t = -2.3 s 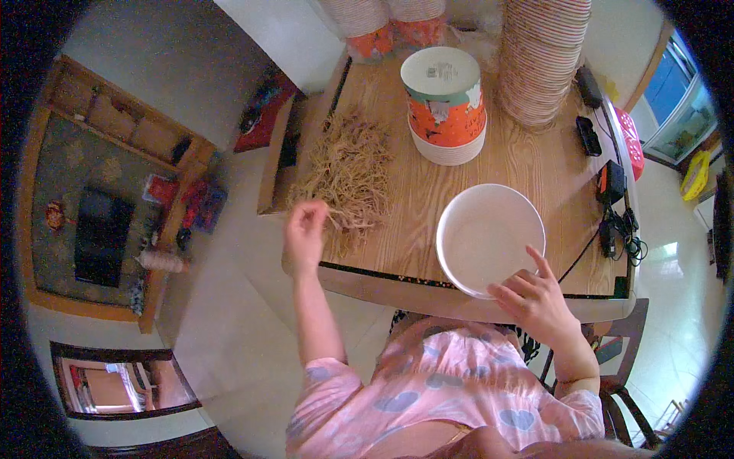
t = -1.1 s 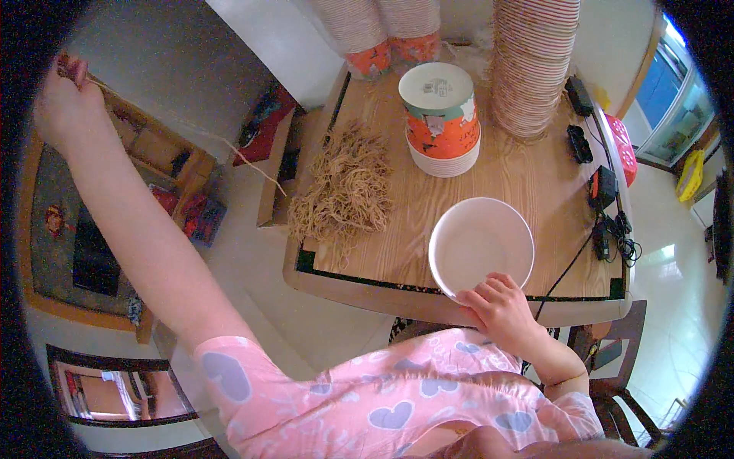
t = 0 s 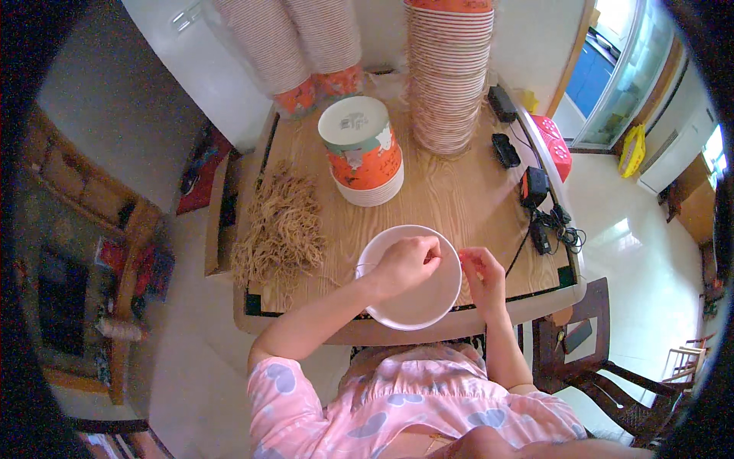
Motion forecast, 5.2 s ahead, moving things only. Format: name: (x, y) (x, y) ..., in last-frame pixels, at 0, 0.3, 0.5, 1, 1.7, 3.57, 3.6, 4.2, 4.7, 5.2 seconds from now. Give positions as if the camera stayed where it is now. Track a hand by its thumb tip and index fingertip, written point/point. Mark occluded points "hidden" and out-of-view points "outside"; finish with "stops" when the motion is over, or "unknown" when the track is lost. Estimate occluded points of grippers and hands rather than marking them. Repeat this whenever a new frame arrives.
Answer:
orange and green paper bucket with white inside: (409, 283) (409, 284) (409, 284) (409, 285) (407, 285) (460, 292) (460, 292) (459, 290) (453, 295) (452, 299)
piece of tan twine: (362, 265) (363, 264) (363, 264) (364, 263) (366, 258) (372, 267) (372, 268) (374, 267) (380, 278) (380, 282)
left hand: (435, 260)/(431, 258) (436, 260)/(431, 258) (437, 260)/(431, 258) (439, 259)/(437, 257) (441, 257)/(439, 252) (424, 251)/(423, 248) (425, 249)/(424, 247) (437, 244)/(432, 235) (416, 236)/(419, 237) (415, 239)/(420, 241)

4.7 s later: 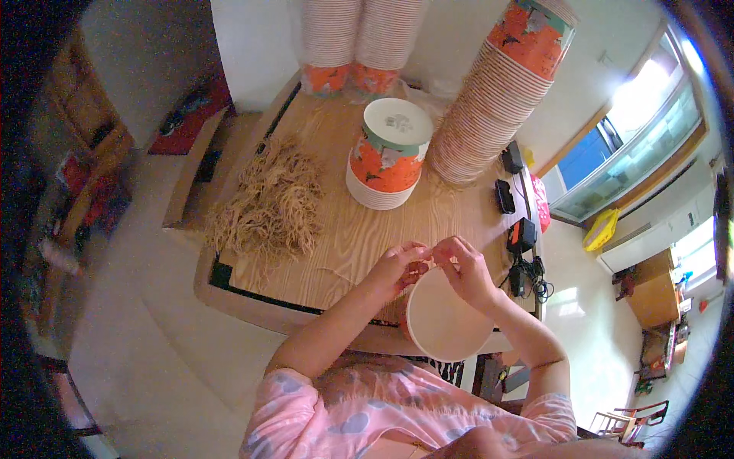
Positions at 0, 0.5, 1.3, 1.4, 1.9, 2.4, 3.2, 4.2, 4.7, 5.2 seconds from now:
piece of tan twine: (378, 281) (379, 285) (383, 286) (383, 288) (382, 287) (383, 287) (410, 271) stops
left hand: (426, 250)/(426, 252) (424, 253)/(427, 256) (425, 261)/(427, 262) (425, 262)/(426, 263) (426, 263)/(427, 254) (416, 269)/(416, 264) (406, 275)/(404, 272) (412, 273)/(409, 269) (415, 266)/(416, 269) (408, 272)/(408, 276)
right hand: (442, 256)/(441, 252) (437, 269)/(436, 261) (441, 265)/(437, 255) (439, 266)/(435, 257) (433, 267)/(433, 263) (431, 269)/(432, 266) (426, 266)/(426, 266) (427, 265)/(427, 266) (427, 265)/(426, 266) (422, 270)/(423, 269)

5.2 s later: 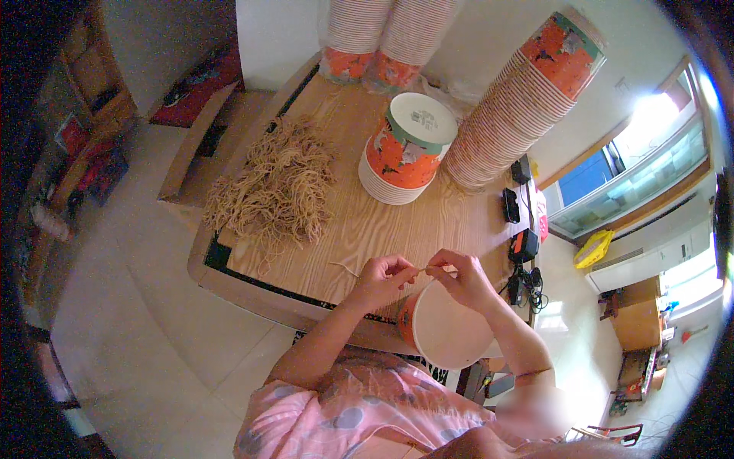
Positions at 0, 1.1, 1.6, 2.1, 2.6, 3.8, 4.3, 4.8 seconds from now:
orange and green paper bucket with white inside: (448, 322) (452, 317) (435, 327) (427, 355) (425, 356) (436, 351) (431, 349) (427, 353)
piece of tan twine: (420, 271) (411, 253) (433, 271) (431, 302) (429, 305) (442, 314) (441, 313) (435, 313)
left hand: (416, 271)/(414, 274) (393, 250)/(390, 250) (431, 277)/(430, 262) (425, 297)/(421, 298) (426, 287)/(424, 287) (431, 316)/(430, 311) (433, 305)/(433, 303) (433, 297)/(429, 299)
right hand: (431, 270)/(432, 269) (435, 260)/(434, 261) (442, 273)/(440, 277) (438, 298)/(435, 310) (429, 294)/(425, 302) (451, 317)/(452, 316) (448, 314)/(447, 317) (439, 318)/(438, 320)

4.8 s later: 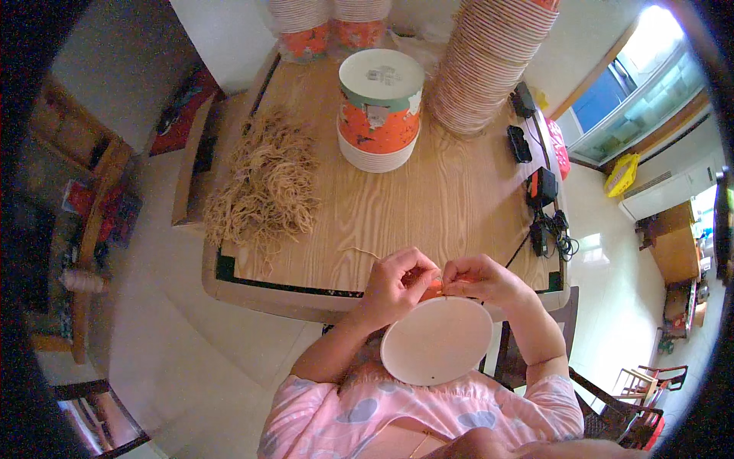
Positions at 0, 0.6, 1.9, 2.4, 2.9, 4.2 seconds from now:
orange and green paper bucket with white inside: (437, 333) (437, 334) (438, 326) (442, 317) (434, 323) (431, 313)
piece of tan twine: (440, 287) (436, 280) (436, 262) (441, 279) (434, 325) (378, 289)
left hand: (433, 271)/(430, 272) (436, 275)/(429, 275) (428, 244)/(426, 243) (433, 266)/(431, 263) (428, 301)/(427, 296) (421, 353)/(423, 342)
right hand: (446, 291)/(446, 294) (469, 275)/(466, 248) (442, 272)/(460, 275) (451, 265)/(473, 279) (464, 310)/(467, 316) (456, 361)/(455, 346)

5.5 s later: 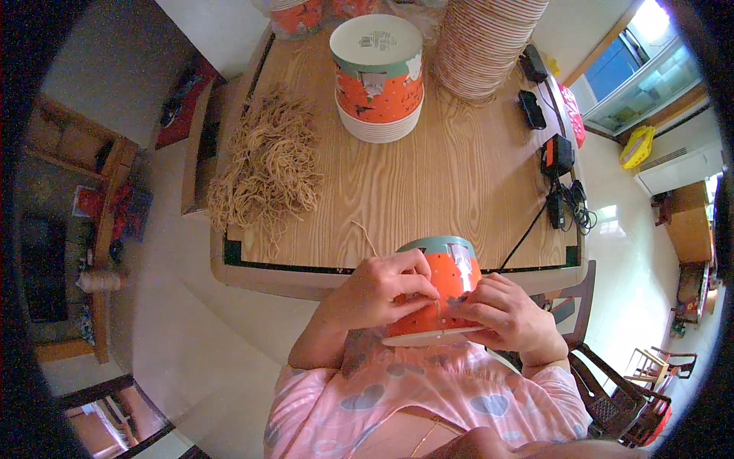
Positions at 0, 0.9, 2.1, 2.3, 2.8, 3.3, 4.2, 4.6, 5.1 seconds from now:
left hand: (426, 301)/(431, 294) (424, 295)/(431, 287) (438, 304)/(440, 296) (437, 303)/(440, 295) (436, 296)/(438, 286) (435, 295)/(439, 286) (438, 294)/(442, 285) (439, 291)/(443, 282) (438, 288)/(438, 280)
right hand: (467, 338)/(452, 313) (474, 330)/(461, 316) (472, 325)/(456, 312) (472, 323)/(460, 305) (521, 290)/(532, 259) (518, 286)/(517, 270) (493, 298)/(493, 301) (462, 318)/(460, 305) (464, 311)/(461, 299)

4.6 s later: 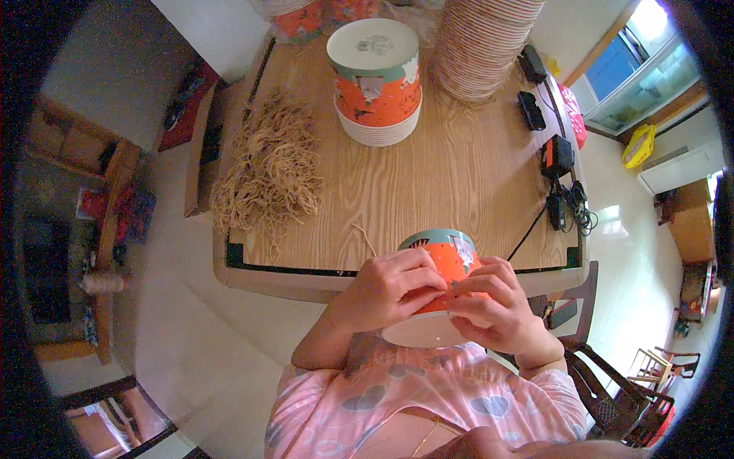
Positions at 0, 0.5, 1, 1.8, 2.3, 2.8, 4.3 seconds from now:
orange and green paper bucket with white inside: (439, 290) (439, 289) (445, 291) (459, 288) (453, 289) (456, 281) (470, 248)
piece of tan twine: (443, 298) (442, 296) (380, 260) (411, 265) (399, 276) (422, 279) (390, 280)
left hand: (436, 294)/(440, 285) (435, 291)/(435, 283) (437, 294)/(436, 286) (409, 283)/(410, 278) (391, 299)/(393, 295) (417, 309)/(427, 301) (389, 305)/(401, 278)
right hand: (459, 321)/(457, 308) (461, 313)/(458, 302) (465, 297)/(453, 269) (475, 265)/(468, 220) (463, 262)/(462, 221) (464, 234)/(464, 190) (485, 361)/(472, 357)

